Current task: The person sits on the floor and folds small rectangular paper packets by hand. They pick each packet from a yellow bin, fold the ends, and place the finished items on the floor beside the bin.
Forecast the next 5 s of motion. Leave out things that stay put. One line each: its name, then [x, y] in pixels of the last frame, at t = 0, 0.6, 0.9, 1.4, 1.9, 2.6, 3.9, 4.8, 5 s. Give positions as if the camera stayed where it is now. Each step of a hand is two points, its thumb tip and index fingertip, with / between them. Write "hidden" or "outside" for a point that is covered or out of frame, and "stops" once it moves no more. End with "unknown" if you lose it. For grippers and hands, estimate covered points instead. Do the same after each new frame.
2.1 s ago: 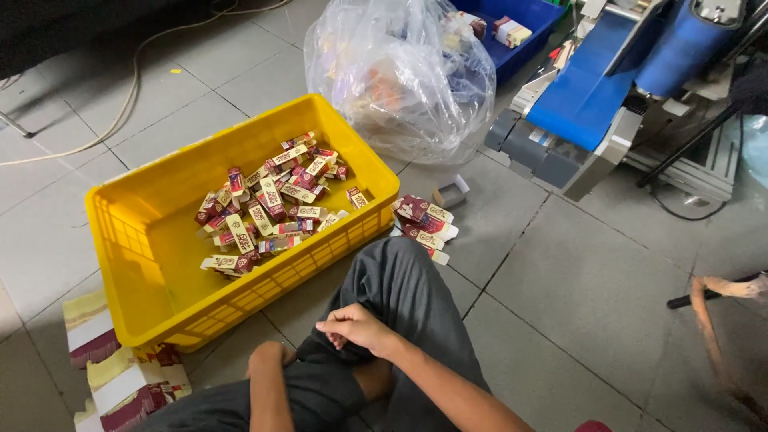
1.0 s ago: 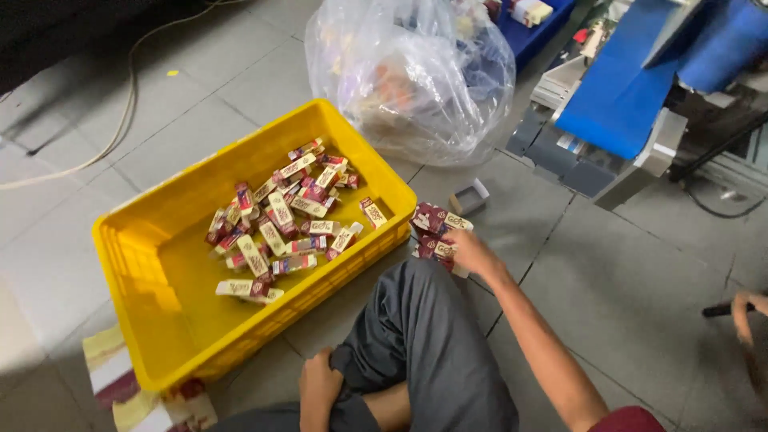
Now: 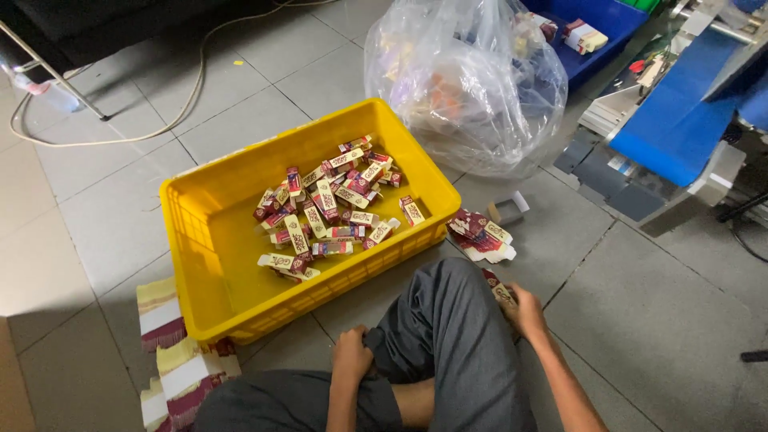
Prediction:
maroon and cream paper carton: [499, 289] [592, 199] [382, 209] [283, 217] [288, 216] [304, 221] [305, 223] stops
left hand: [362, 346]/[367, 341] [381, 307]/[387, 311] [348, 278]/[354, 267] [301, 237]/[300, 233] [315, 226]/[294, 217] [334, 245]/[320, 223] [305, 227]/[312, 226] [301, 225]/[311, 236] [303, 226]/[310, 240]
right hand: [497, 301]/[503, 287] [592, 212]/[600, 183] [392, 211]/[399, 176] [292, 226]/[300, 225] [303, 237]/[310, 232] [308, 240]/[305, 219] [324, 228]/[320, 216] [305, 248]/[302, 217] [322, 230]/[308, 218]

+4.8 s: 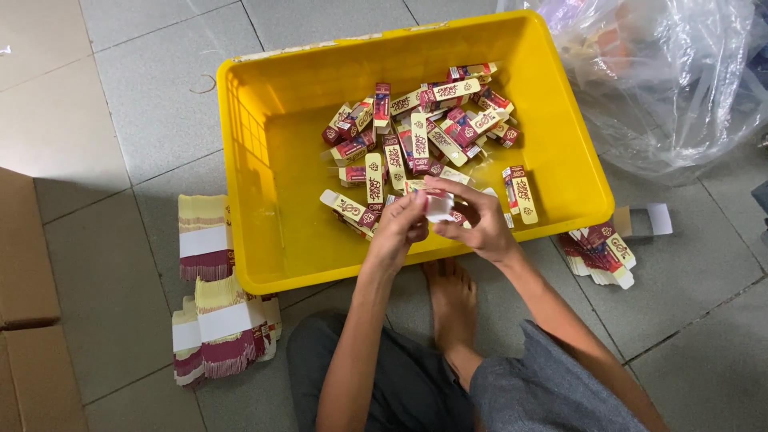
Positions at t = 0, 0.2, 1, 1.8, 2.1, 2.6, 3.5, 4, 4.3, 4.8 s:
maroon and cream paper carton: [437, 205] [438, 207] [441, 204] [442, 208] [439, 208] [437, 207] [436, 211] [435, 212] [434, 209] [429, 219]
left hand: [422, 190]/[428, 206] [424, 193]/[426, 211] [428, 195]/[431, 210] [442, 205]/[442, 216] [440, 207]/[447, 211] [440, 207]/[445, 208] [434, 206]/[442, 224] [434, 212]/[444, 216] [433, 210]/[439, 217] [434, 222]/[444, 213]
right hand: [426, 227]/[428, 183] [452, 210]/[434, 185] [441, 213]/[434, 188] [454, 212]/[436, 195] [456, 215]/[441, 196] [453, 217]/[447, 197] [447, 216]/[440, 209] [450, 213]/[440, 212] [447, 202]/[437, 197] [442, 220]/[434, 213]

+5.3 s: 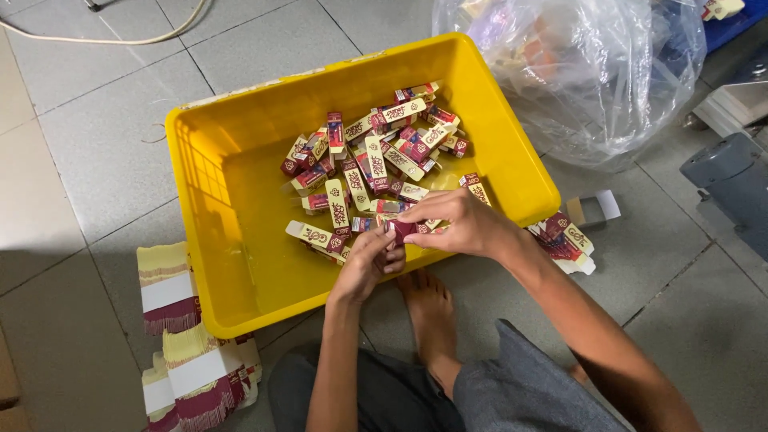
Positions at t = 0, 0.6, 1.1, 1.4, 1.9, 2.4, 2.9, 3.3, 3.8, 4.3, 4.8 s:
left hand: [391, 233]/[405, 230] [393, 230]/[397, 240] [399, 231]/[404, 243] [397, 230]/[399, 246] [395, 228]/[397, 244] [387, 225]/[388, 241] [390, 225]/[393, 243] [398, 226]/[401, 243] [392, 223]/[394, 242] [387, 218]/[387, 239] [386, 222]/[383, 243]

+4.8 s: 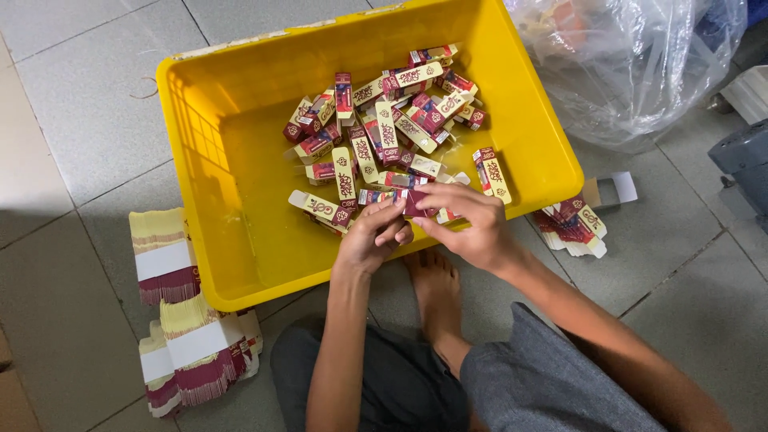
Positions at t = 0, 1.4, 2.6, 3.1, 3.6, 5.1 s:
maroon and cream paper carton: [410, 204] [365, 164] hidden [374, 207] stops
maroon and cream paper carton: [577, 218] hidden [626, 171] [469, 228] [451, 245] [463, 213]
left hand: [398, 196]/[394, 218] [386, 184]/[381, 183] [385, 190]/[399, 193] [471, 257]/[466, 195] [451, 251]/[447, 244] [455, 232]/[445, 201]
right hand: [418, 217]/[415, 207] [550, 184]/[551, 183] [607, 194]/[640, 173] [469, 266]/[473, 219] [457, 264]/[474, 276] [471, 244]/[474, 239]

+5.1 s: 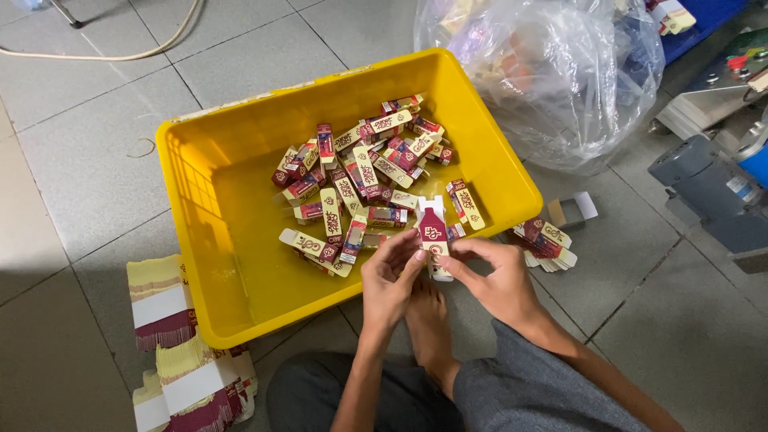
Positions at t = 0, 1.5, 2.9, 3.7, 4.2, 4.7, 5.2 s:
maroon and cream paper carton: [433, 236] [433, 260] [433, 275] [445, 290] [440, 283] stops
left hand: [428, 253]/[417, 228] [426, 272]/[429, 282] [434, 279]/[439, 287] [439, 286]/[450, 300] [435, 279]/[443, 293] [441, 284]/[447, 295] [440, 285]/[454, 294]
right hand: [442, 261]/[444, 257] [451, 289]/[439, 245] [448, 286]/[434, 268] [459, 305]/[453, 288] [455, 293]/[448, 278] [453, 298]/[449, 285] [457, 288]/[454, 278]

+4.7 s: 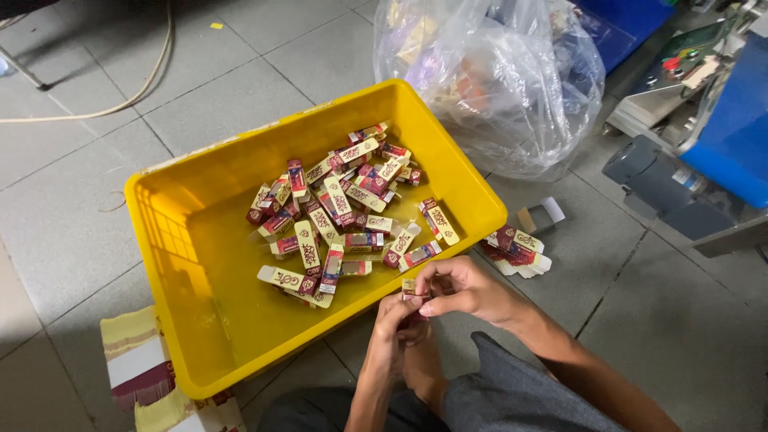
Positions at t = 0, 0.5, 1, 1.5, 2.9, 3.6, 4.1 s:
right hand: [426, 314]/[421, 301] [429, 303]/[423, 294] [425, 303]/[416, 298] [431, 309]/[428, 298] [438, 296]/[432, 284] [440, 300]/[435, 288] [444, 303]/[437, 290]

